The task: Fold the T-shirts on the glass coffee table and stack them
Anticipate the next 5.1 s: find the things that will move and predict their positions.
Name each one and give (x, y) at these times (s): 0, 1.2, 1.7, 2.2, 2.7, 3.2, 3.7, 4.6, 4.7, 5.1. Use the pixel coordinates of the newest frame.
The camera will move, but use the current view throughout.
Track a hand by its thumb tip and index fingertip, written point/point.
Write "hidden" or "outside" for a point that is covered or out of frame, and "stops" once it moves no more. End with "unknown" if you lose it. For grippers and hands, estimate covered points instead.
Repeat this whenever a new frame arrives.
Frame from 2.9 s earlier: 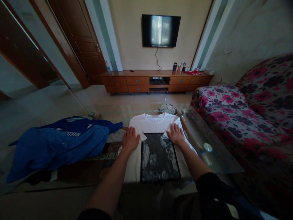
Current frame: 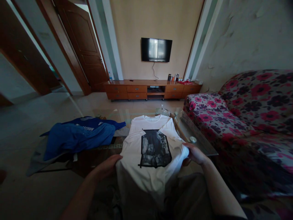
white T-shirt with black print: (154, 149) (153, 139) stops
left hand: (123, 157)/(125, 160) (121, 146)/(121, 142) (119, 143)/(121, 141) (125, 148)/(127, 145) (123, 149)/(124, 143) (123, 150)/(128, 145) (117, 146)/(121, 141) (121, 151)/(124, 149) (121, 149)/(125, 145) (121, 151)/(125, 147)

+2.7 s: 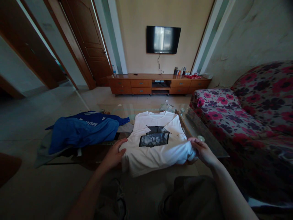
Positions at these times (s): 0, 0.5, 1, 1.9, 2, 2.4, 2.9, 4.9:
left hand: (126, 148)/(128, 141) (127, 150)/(132, 145) (120, 145)/(125, 140) (124, 150)/(128, 148) (125, 148)/(129, 144) (124, 150)/(128, 146) (124, 145)/(128, 141) unknown
right hand: (192, 142)/(189, 141) (195, 143)/(195, 135) unknown

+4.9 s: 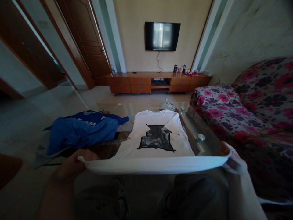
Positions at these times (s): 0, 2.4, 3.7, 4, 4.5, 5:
white T-shirt with black print: (156, 142) (158, 146) (157, 140) (156, 140) (158, 134) (158, 134)
right hand: (229, 152)/(225, 152) (233, 143)/(229, 140) (187, 141)/(191, 139) (189, 142)/(193, 137) (172, 139)/(174, 132) (170, 129)/(172, 124)

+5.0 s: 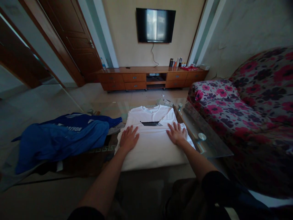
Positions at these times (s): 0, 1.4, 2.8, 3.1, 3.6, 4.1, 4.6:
left hand: (138, 135)/(137, 128) (131, 149)/(132, 146) (117, 156)/(115, 159) (114, 161)/(110, 167) (114, 168)/(108, 174) (117, 138)/(119, 136) (118, 135)/(115, 130)
right hand: (168, 131)/(170, 124) outside (189, 146)/(192, 147) (190, 147)/(192, 147) (196, 153)/(196, 150) (188, 143)/(192, 143) (187, 141)/(191, 142)

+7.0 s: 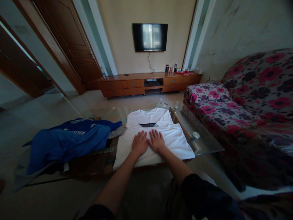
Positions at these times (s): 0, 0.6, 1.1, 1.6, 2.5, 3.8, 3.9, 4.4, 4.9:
white T-shirt with black print: (150, 137) (150, 137) (150, 137) (150, 137) (150, 137) (150, 137) (150, 137) (152, 130) (151, 126)
left hand: (147, 141)/(147, 133) (131, 141)/(129, 134) (142, 154)/(142, 143) (142, 155)/(141, 144) (134, 150)/(129, 140) (138, 135)/(136, 134) (137, 133)/(137, 131) (136, 122)/(135, 120) (139, 121)/(137, 117)
right hand: (147, 139)/(150, 132) (166, 134)/(172, 128) (153, 151)/(157, 138) (158, 152)/(158, 140) (171, 139)/(177, 132) (176, 129)/(182, 125) (175, 127)/(180, 123) (172, 118)/(173, 116) (168, 119)/(167, 115)

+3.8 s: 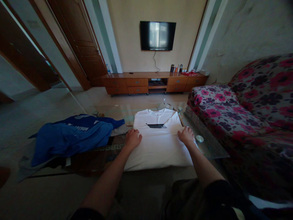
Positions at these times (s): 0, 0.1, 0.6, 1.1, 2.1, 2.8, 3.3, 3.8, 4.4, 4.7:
white T-shirt with black print: (158, 140) (158, 140) (156, 130) (155, 126) (153, 126) (168, 151) (164, 158) (163, 154) stops
left hand: (140, 135)/(139, 134) (140, 133)/(139, 131) (139, 121)/(138, 119) (142, 120)/(140, 117) (140, 116)/(139, 113) (134, 131)/(134, 124) (138, 157)/(141, 149) (144, 157)/(146, 154) (145, 165)/(149, 164) (144, 167)/(146, 165)
right hand: (179, 131)/(186, 127) (179, 129)/(185, 125) (176, 119)/(177, 118) (172, 120)/(171, 116) (171, 116)/(174, 114) (185, 128)/(184, 123) (184, 151)/(180, 140) (182, 147)/(182, 147) (188, 166)/(182, 159) (184, 157)/(184, 157)

